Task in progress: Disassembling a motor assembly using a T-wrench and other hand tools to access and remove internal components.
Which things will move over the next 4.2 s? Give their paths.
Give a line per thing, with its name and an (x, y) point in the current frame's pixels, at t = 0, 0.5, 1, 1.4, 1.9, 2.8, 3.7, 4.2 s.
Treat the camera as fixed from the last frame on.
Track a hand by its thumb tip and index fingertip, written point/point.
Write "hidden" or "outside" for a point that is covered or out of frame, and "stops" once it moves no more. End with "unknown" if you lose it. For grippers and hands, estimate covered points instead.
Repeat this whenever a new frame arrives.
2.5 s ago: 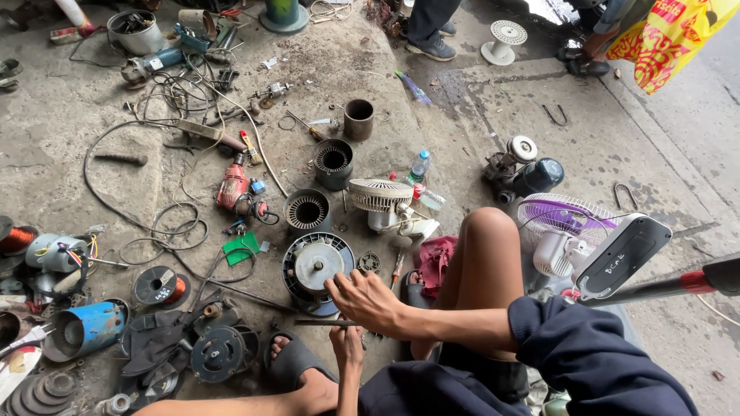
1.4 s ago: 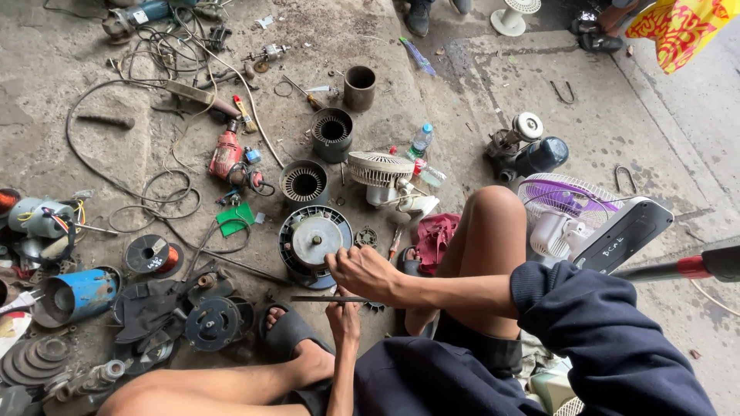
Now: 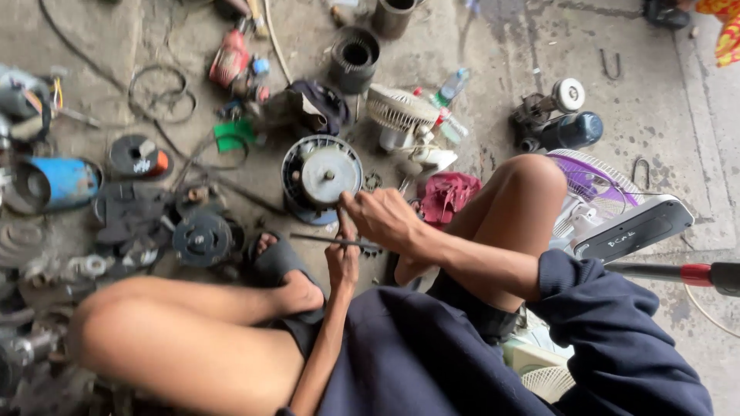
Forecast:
left hand: (348, 227)/(361, 240) (343, 235)/(358, 250) (352, 230)/(359, 251) (351, 230)/(361, 242) (352, 228)/(342, 209) (353, 231)/(359, 247) (357, 233)/(365, 241) (357, 231)/(366, 240)
right hand: (358, 210)/(353, 204) (343, 206)/(357, 197) stops

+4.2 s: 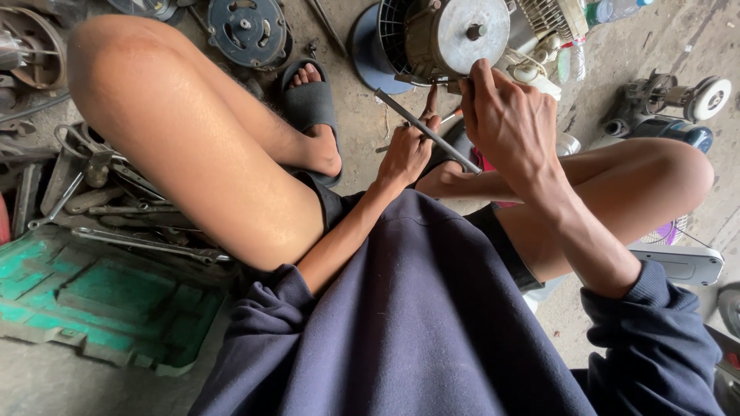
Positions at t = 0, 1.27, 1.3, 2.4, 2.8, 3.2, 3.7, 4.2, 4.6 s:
metal T-handle socket wrench: (429, 128) (423, 127) (423, 127) (417, 121) (409, 122) (406, 126) (414, 130) (417, 130) (421, 130)
left hand: (438, 121)/(436, 136) (432, 121)/(439, 114) (432, 121)/(437, 120) (439, 108)/(436, 136) (429, 114)/(424, 138) (425, 116)/(425, 116) (424, 117)/(426, 136) (427, 123)/(424, 140) (431, 124)/(430, 119)
right hand: (470, 76)/(485, 79) (467, 79)/(482, 81) (468, 79)/(482, 79) (467, 85)/(470, 90) (463, 97)/(461, 93) (464, 95)/(466, 91) (464, 93)/(474, 100) (511, 14)/(510, 5) (520, 14)/(516, 9)

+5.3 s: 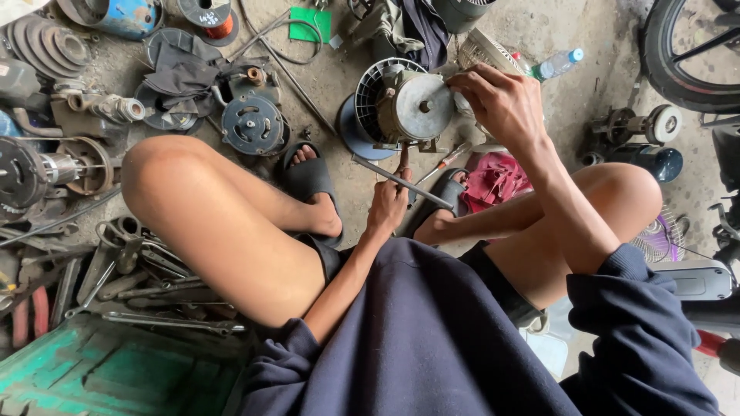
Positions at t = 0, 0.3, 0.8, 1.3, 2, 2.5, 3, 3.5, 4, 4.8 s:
metal T-handle socket wrench: (402, 179) (400, 180) (393, 188) (388, 201) (414, 209) (519, 128) (534, 136) (560, 109) (599, 87) (510, 153)
left hand: (410, 173)/(408, 152) (406, 174)/(406, 190) (400, 180)/(400, 173) (398, 190)/(397, 167) (428, 175)/(460, 174) (429, 172)/(401, 78) (424, 152)/(398, 83) (454, 128)/(458, 105) (452, 110)/(456, 107) (415, 74)/(407, 44)
right hand: (461, 81)/(454, 82) (464, 83)/(459, 80) (454, 91)/(450, 86) (474, 92)/(449, 71) (446, 238)/(441, 197) (516, 132)/(510, 113) (525, 129)/(514, 127) (577, 101)/(556, 127) (595, 100)/(583, 103) (500, 178)/(487, 152)

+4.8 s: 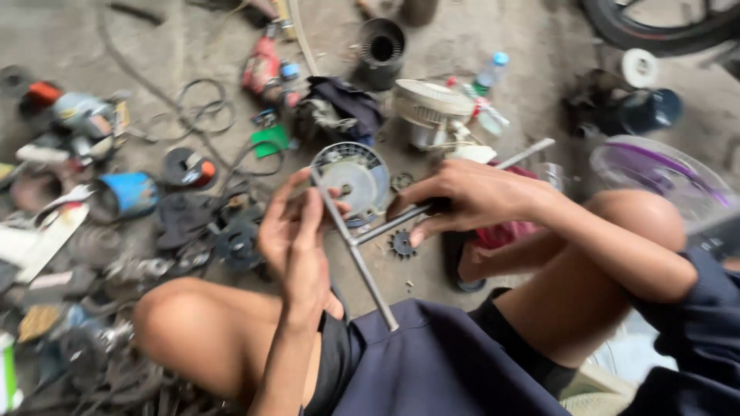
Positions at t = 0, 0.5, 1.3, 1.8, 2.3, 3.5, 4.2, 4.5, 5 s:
metal T-handle socket wrench: (416, 213) (413, 198) (457, 180) (440, 172) (444, 169) (457, 158) (468, 158) (467, 158) (467, 131)
left hand: (312, 192)/(304, 169) (325, 187)/(318, 162) (371, 230)/(333, 167) (374, 228)/(339, 167) (376, 229)/(338, 167) (323, 226)/(310, 184) (311, 195)/(310, 199) (311, 191)/(311, 205) (309, 187)/(314, 188)
right hand: (411, 239)/(399, 218) (423, 218)/(404, 194) (451, 201)/(458, 181) (443, 179)/(443, 160) (446, 171)/(450, 158) (460, 158)/(462, 151) (459, 174)/(466, 156) (458, 171)/(471, 153) (461, 142)/(465, 131)

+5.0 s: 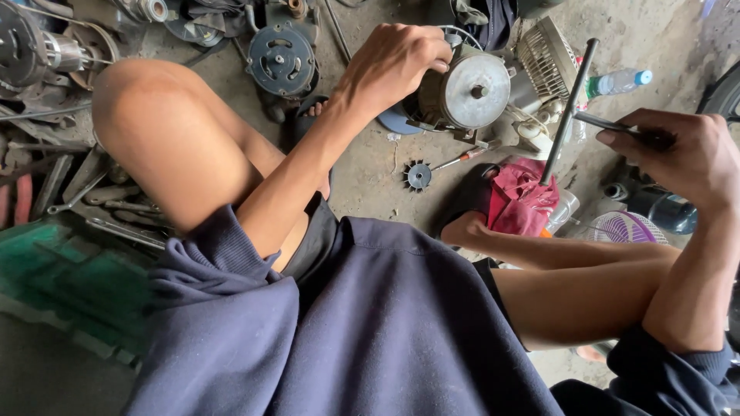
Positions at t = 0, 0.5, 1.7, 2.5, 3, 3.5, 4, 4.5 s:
metal T-handle socket wrench: (624, 129) (626, 120) (542, 166) (471, 170) (497, 151) outside (572, 32) (563, 19)
left hand: (433, 54)/(439, 60) (433, 45)/(445, 52) (457, 61)/(454, 55) (482, 12)/(449, 62) (480, 10)/(444, 53) (463, 149)/(426, 121) (457, 118)/(436, 123) (454, 116)/(438, 123)
right hand: (609, 135)/(620, 128) (613, 130)/(621, 121) (528, 167)/(529, 154) (456, 169)/(461, 163) (477, 145)/(485, 132) outside outside outside/(546, 0)

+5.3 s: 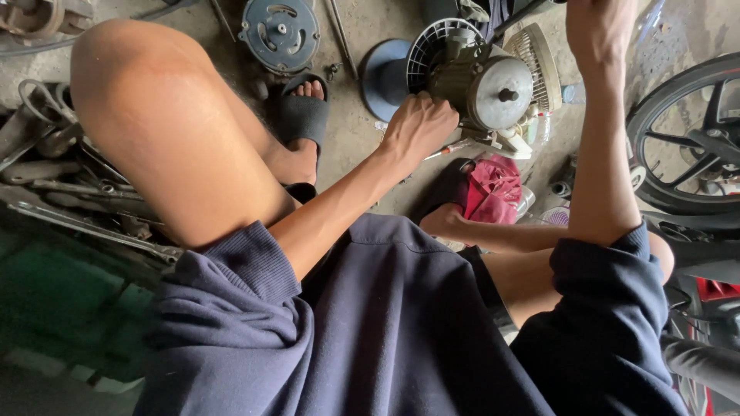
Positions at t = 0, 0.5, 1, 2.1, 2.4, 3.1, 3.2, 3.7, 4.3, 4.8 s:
metal T-handle socket wrench: (595, 35) (588, 57) (620, 101) (646, 70) (630, 118) (557, 172) (569, 176) (539, 128) (503, 155) (508, 160)
left hand: (431, 106)/(433, 127) (431, 112)/(433, 130) (476, 83)/(455, 47) (471, 69)/(469, 65) (471, 73)/(468, 67) (502, 134)/(494, 124) (507, 130)/(496, 124) (482, 77)/(466, 79) (468, 36)/(460, 63) (465, 18)/(456, 68)
right hand: outside/(583, 6) outside (649, 14)/(617, 59) (652, 35)/(612, 79) (598, 106)/(607, 88) (495, 152)/(500, 138) (501, 157)/(508, 141) (556, 141)/(559, 123) (513, 158)/(514, 143) (522, 166)/(512, 153)

